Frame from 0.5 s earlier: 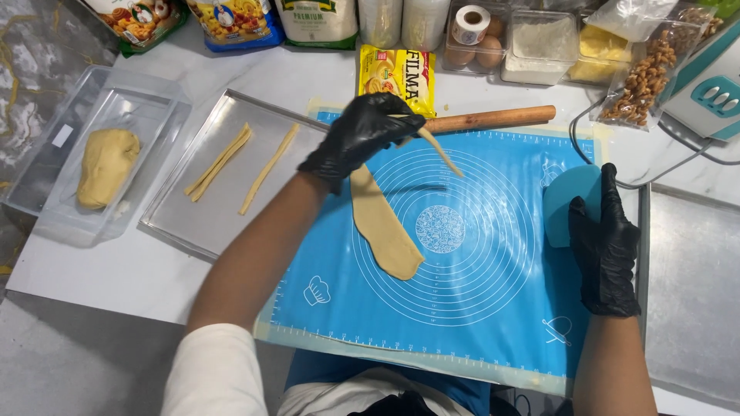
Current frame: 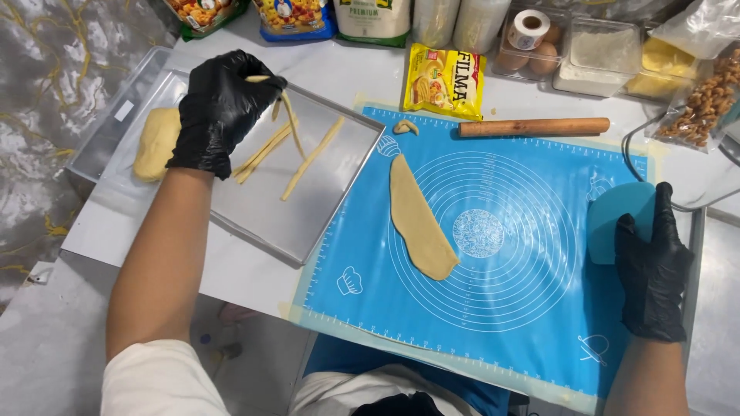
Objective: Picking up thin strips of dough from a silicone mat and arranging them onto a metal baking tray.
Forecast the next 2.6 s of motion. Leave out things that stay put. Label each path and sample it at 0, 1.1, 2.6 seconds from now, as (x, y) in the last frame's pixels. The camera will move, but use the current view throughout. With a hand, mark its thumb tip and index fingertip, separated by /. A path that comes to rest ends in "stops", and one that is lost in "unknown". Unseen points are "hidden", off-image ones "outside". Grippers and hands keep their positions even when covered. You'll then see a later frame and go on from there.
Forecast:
thin dough strip: (288, 111) (296, 140) (295, 144)
left hand: (277, 85)/(266, 88) (288, 153)/(286, 141) (272, 114)/(270, 117)

